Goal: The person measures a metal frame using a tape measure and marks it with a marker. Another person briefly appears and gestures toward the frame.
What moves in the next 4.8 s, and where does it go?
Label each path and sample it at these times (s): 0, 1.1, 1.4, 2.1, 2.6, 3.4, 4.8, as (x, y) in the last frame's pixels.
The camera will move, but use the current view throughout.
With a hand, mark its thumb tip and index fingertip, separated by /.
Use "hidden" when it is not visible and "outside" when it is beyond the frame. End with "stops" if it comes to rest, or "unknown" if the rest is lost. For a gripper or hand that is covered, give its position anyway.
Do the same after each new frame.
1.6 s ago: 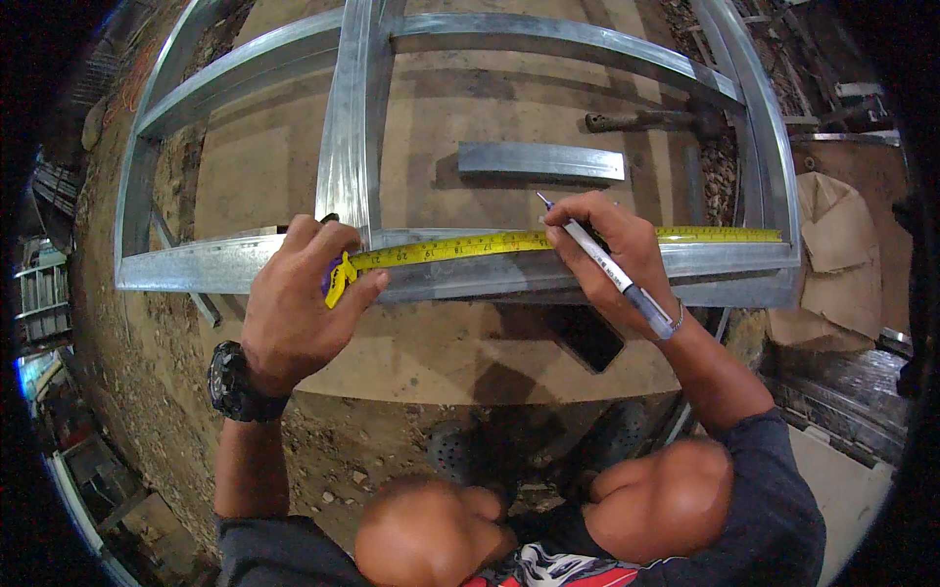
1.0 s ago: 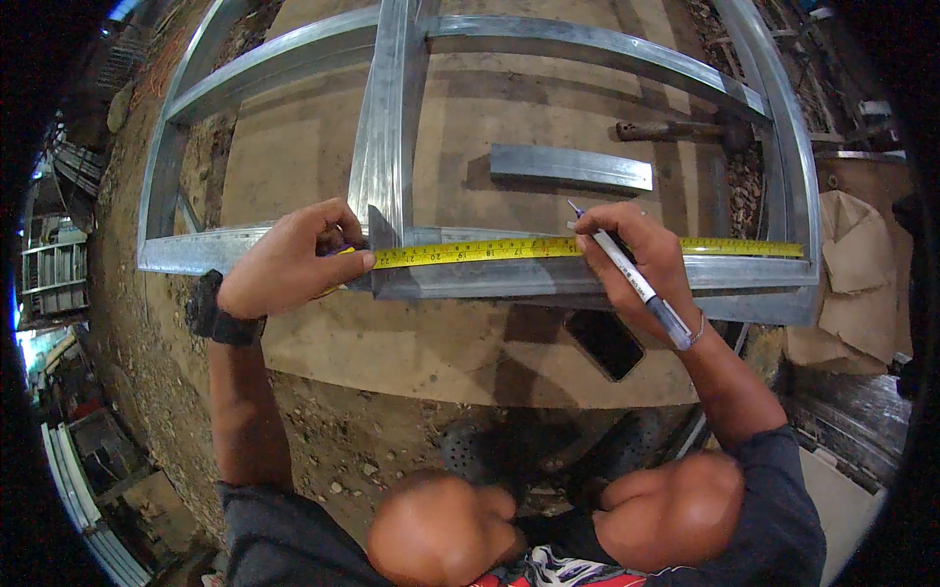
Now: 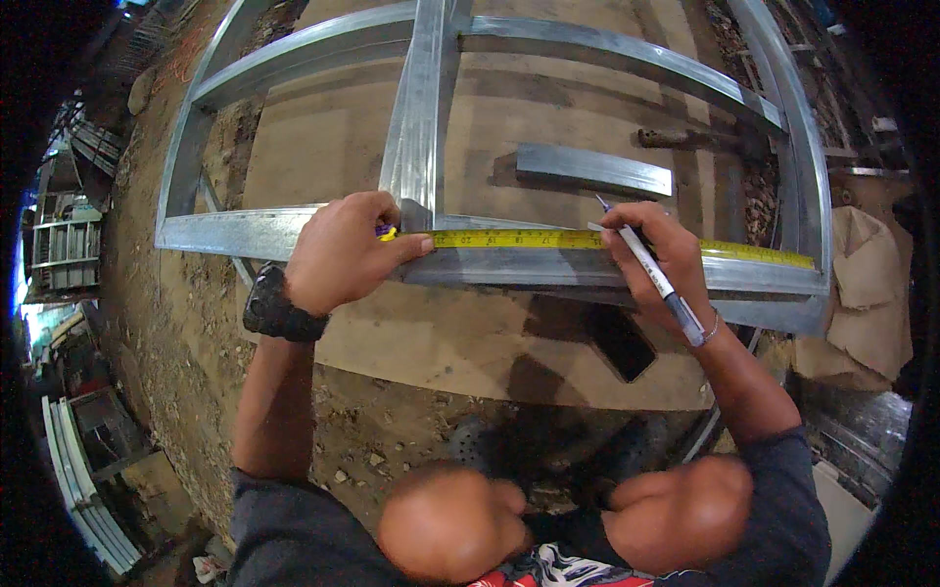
yellow tape measure: (529, 238) (541, 231) (535, 226) (564, 239) (534, 225) stops
white marker pen: (654, 271) (656, 275) (668, 316) (824, 296) (670, 285) (633, 289) (660, 265)
right hand: (610, 237)/(611, 221) (617, 229)/(621, 209) (624, 277)/(632, 258) (816, 231)/(828, 224) (604, 257)/(626, 256) (570, 263)/(595, 271) (600, 238)/(622, 242)

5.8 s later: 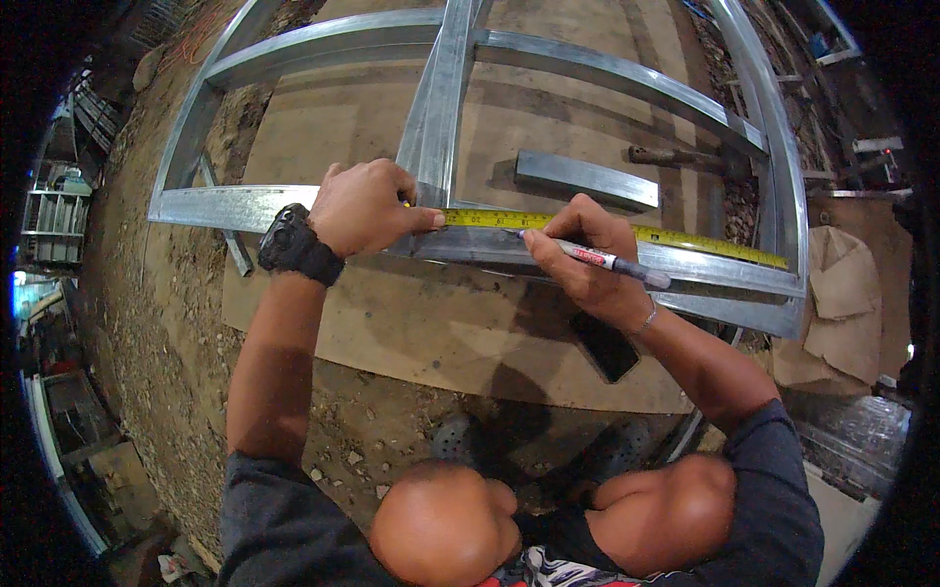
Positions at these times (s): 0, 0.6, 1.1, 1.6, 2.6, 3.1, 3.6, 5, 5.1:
white marker pen: (593, 257) (579, 253) (568, 254) (560, 255) (605, 222) (593, 240) (594, 240) (591, 253) (592, 253)
right hand: (530, 238)/(557, 241) (511, 234)/(541, 236) (501, 236)/(530, 236) (494, 236)/(523, 236) (557, 196)/(561, 179) (543, 219)/(546, 204) stops

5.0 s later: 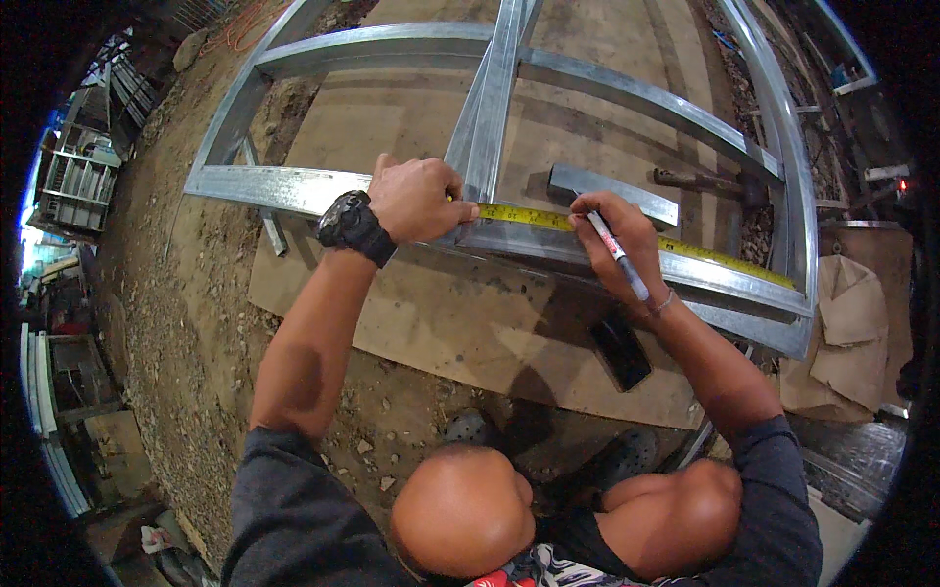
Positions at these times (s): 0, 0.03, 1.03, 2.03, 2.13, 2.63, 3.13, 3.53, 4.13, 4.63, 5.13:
yellow tape measure: (551, 220) (551, 220) (571, 219) (600, 236) (599, 237) (597, 235) (587, 233) stops
white marker pen: (615, 252) (616, 252) (729, 229) (755, 293) (752, 292) (746, 287) (743, 284) (753, 282) (759, 289) stops
left hand: (474, 217)/(447, 209) (474, 216)/(448, 208) (463, 214)/(440, 208) (443, 220)/(420, 218) (446, 218)/(423, 213) (444, 219)/(424, 211) (454, 214)/(430, 209) (467, 214)/(445, 207) stops
right hand: (577, 220)/(582, 209) (577, 220)/(581, 209) (698, 174)/(698, 159) (731, 268)/(736, 251) (730, 267)/(734, 250) (726, 262)/(730, 247) (728, 263)/(730, 249) (738, 258)/(738, 243) (740, 262)/(740, 246) stops

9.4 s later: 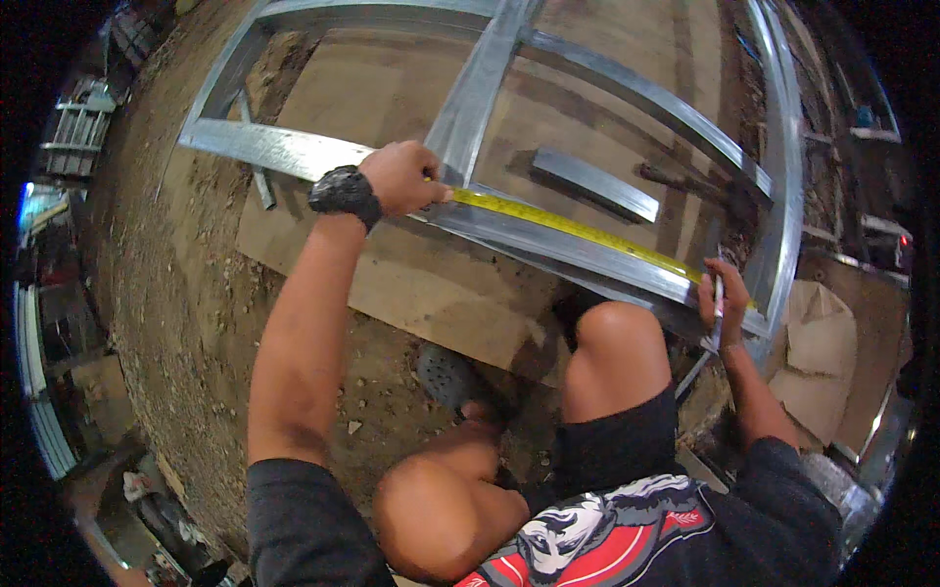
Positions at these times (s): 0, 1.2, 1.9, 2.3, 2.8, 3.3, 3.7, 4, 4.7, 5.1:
yellow tape measure: (558, 223) (586, 231) (584, 218) (567, 219) (567, 217) (578, 221) (584, 225) (586, 228) (587, 230) (570, 225)
white marker pen: (718, 305) (687, 279) (737, 282) (727, 284) (722, 284) (697, 282) (698, 282) (705, 292) (713, 303) (737, 312)
left hand: (445, 195)/(424, 186) (403, 187)/(380, 185) (412, 184)/(393, 181) (424, 189)/(405, 183) (428, 189)/(405, 184) (393, 183)/(374, 180) (399, 183)/(374, 179) (398, 184)/(372, 179) (414, 188)/(391, 190) (441, 195)/(414, 190)
right hand: (707, 277)/(709, 263) (692, 257)/(698, 243) (737, 250)/(738, 240) (723, 255)/(725, 244) (719, 264)/(719, 246) (696, 267)/(701, 254) (697, 268)/(696, 258) (704, 269)/(700, 263) (705, 275)/(705, 259) (722, 280)/(724, 271)

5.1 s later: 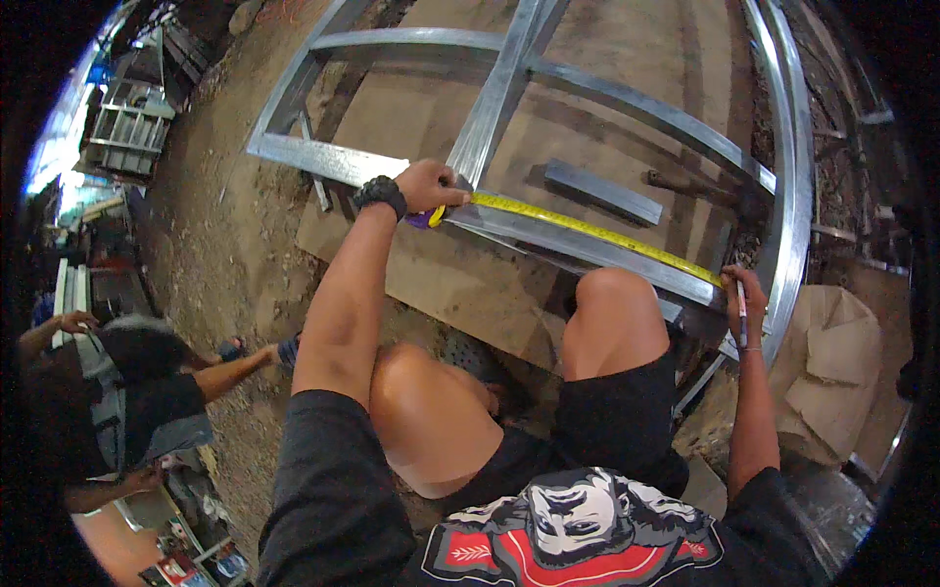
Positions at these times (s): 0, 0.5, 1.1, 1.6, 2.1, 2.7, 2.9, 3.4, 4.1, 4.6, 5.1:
yellow tape measure: (573, 225) (573, 225) (572, 222) (573, 223) (573, 223) (572, 223) (574, 222) (572, 223) (568, 227) (538, 216) (582, 229)
white marker pen: (742, 310) (752, 315) (755, 313) (753, 313) (755, 314) (754, 314) (755, 314) (753, 312) (470, 280) (644, 266) (686, 284)
left hand: (464, 200)/(443, 196) (466, 203)/(446, 197) (467, 202)/(451, 195) (465, 202)/(449, 196) (465, 202)/(451, 196) (467, 203)/(452, 196) (467, 202)/(451, 195) (465, 202)/(450, 195) (426, 196)/(420, 191) (423, 192)/(416, 188) (420, 190)/(413, 188)
right hand: (726, 278)/(727, 269) (735, 282)/(736, 273) (737, 282)/(739, 272) (737, 281)/(738, 272) (737, 281)/(739, 272) (738, 281)/(739, 271) (738, 282)/(739, 271) (738, 281)/(742, 268) (453, 245)/(464, 211) (642, 235)/(643, 210) (686, 266)/(686, 255)

